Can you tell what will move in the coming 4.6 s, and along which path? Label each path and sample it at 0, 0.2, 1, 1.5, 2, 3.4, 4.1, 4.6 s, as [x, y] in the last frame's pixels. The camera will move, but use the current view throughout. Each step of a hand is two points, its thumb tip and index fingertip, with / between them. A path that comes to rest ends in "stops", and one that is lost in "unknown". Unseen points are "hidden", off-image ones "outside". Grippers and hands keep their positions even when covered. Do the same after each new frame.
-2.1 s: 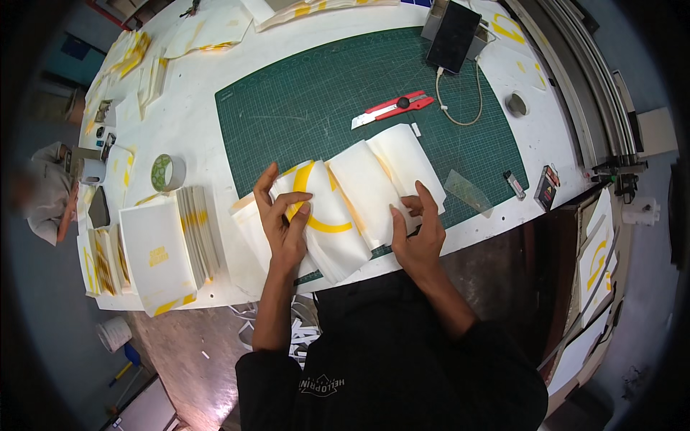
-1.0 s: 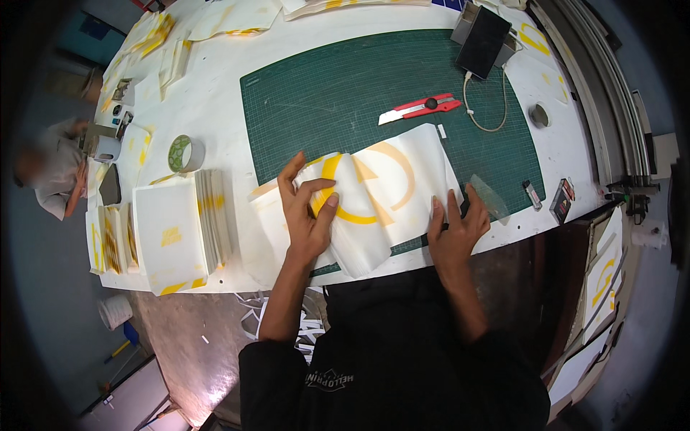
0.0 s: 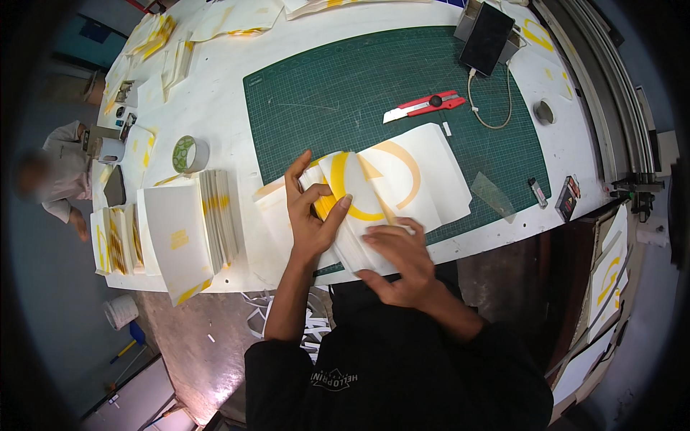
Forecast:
left hand: [346, 201]/[339, 189] [345, 194]/[334, 171] [338, 201]/[336, 184] [336, 202]/[340, 190] [347, 200]/[338, 189] stops
right hand: [363, 270]/[367, 244] [441, 206]/[458, 192] [432, 211]/[446, 196] [421, 206]/[435, 188] [364, 250]/[370, 234] [418, 221]/[439, 197] [416, 225]/[430, 208] [442, 202]/[460, 190]

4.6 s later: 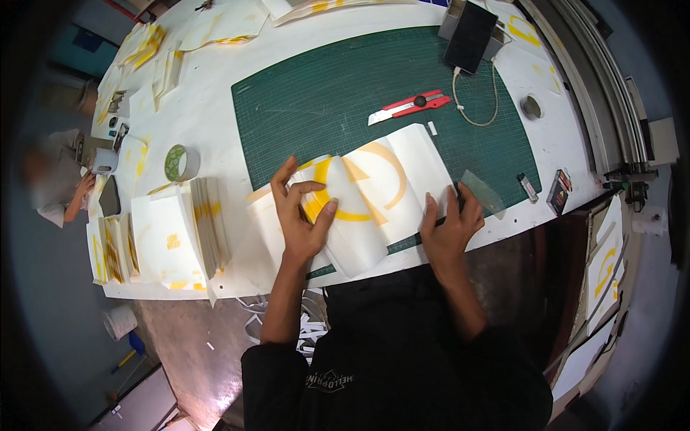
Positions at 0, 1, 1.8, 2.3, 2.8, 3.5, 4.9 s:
right hand: [431, 201]/[448, 189] [392, 215]/[402, 204] [432, 204]/[443, 190] [409, 208]/[423, 193] [375, 249]/[381, 235] [396, 234]/[402, 223] [403, 226]/[412, 212]

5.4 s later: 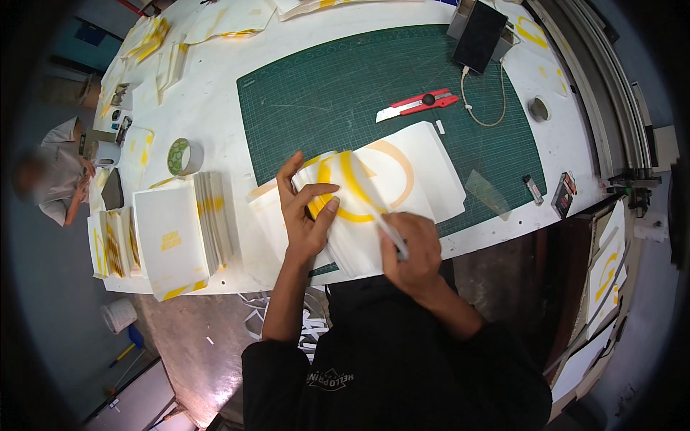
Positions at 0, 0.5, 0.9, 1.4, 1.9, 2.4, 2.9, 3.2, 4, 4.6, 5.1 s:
left hand: [336, 203]/[333, 190] [337, 196]/[333, 177] [335, 199]/[328, 185] [330, 204]/[331, 192] [340, 199]/[330, 188] [330, 195]/[329, 176] [337, 197]/[334, 176] [349, 202]/[338, 175] [342, 206]/[337, 185] [343, 201]/[325, 167] [340, 205]/[337, 189]
right hand: [386, 229]/[392, 215] [441, 201]/[456, 186] [437, 203]/[449, 192] [412, 206]/[425, 199] [368, 251]/[374, 237] [438, 200]/[455, 187] [434, 202]/[449, 189] [437, 200]/[452, 188] [413, 205]/[431, 185] [418, 211]/[429, 197] [419, 202]/[430, 193]

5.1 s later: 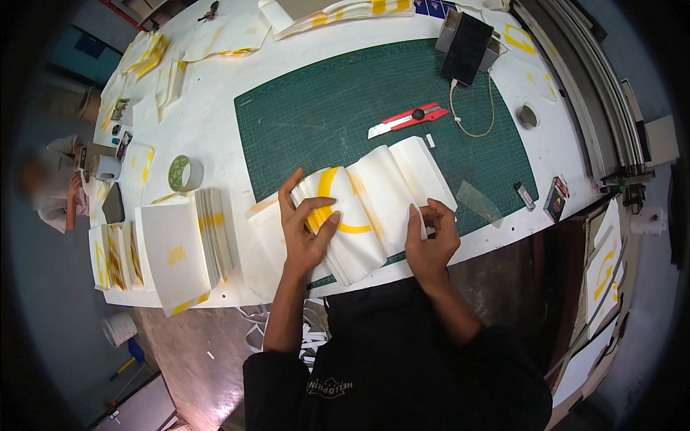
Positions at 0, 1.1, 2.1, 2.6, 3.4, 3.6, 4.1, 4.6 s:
right hand: [412, 213]/[422, 204] [350, 274]/[353, 228] [346, 286]/[344, 235] [518, 126]/[530, 117] [445, 204]/[456, 191] [429, 211]/[445, 198] [433, 208]/[448, 196] [407, 232]/[416, 218]

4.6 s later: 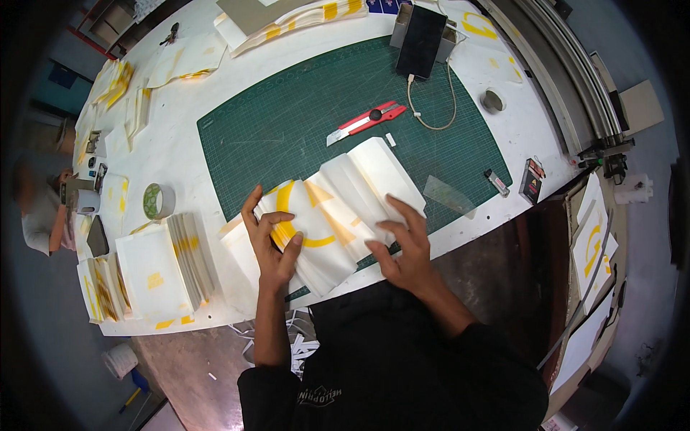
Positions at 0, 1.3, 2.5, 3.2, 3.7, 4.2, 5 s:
left hand: [303, 235]/[292, 218] [309, 230]/[297, 207] [305, 232]/[285, 198] [306, 232]/[286, 199] [306, 233]/[298, 209] [305, 236]/[297, 208] unknown
right hand: [377, 234]/[384, 219] [400, 214]/[416, 197] [414, 206]/[426, 198] [370, 239]/[376, 230] [365, 232]/[382, 211] [408, 207]/[416, 200] [408, 206]/[410, 196]

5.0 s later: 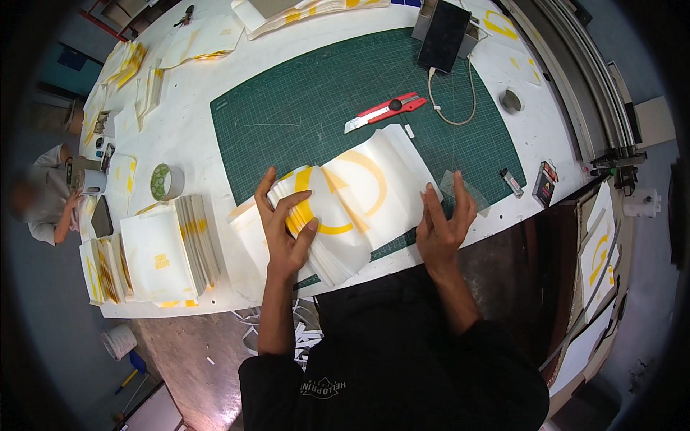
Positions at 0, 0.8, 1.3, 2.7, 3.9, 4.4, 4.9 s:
right hand: [424, 200]/[427, 189] [336, 258]/[340, 241] [336, 268]/[350, 218] [414, 202]/[433, 187] [375, 222]/[385, 205] [377, 234]/[386, 218] [420, 197]/[441, 182]

